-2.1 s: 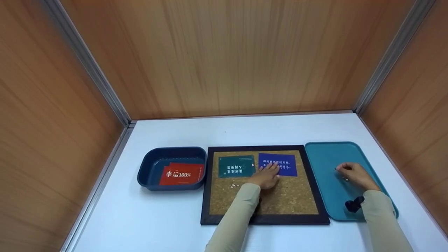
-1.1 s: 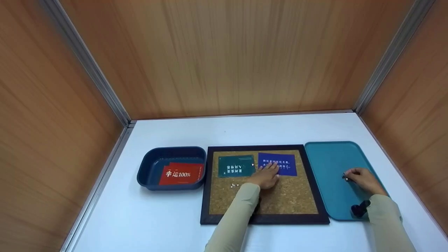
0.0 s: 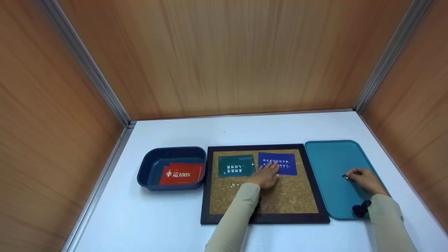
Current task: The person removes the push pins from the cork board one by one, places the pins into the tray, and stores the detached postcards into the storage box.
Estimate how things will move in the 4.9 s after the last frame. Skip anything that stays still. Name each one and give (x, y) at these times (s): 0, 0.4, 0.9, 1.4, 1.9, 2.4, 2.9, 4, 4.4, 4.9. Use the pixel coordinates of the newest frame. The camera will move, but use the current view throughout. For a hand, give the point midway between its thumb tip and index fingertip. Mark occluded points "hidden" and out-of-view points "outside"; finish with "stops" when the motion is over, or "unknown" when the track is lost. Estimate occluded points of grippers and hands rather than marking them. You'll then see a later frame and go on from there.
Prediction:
right hand: (345, 175) (345, 175) (347, 170) (346, 165) (337, 158) (325, 154) (312, 153) (298, 155) stops

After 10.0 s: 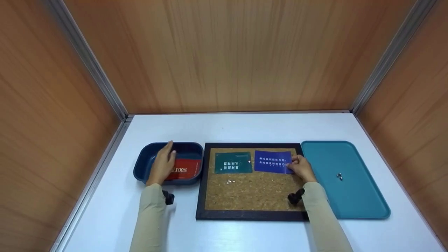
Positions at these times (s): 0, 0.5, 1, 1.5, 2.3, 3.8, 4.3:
blue postcard with white text: hidden (273, 162) (273, 162) (273, 162) (273, 162) (266, 154) (258, 151)

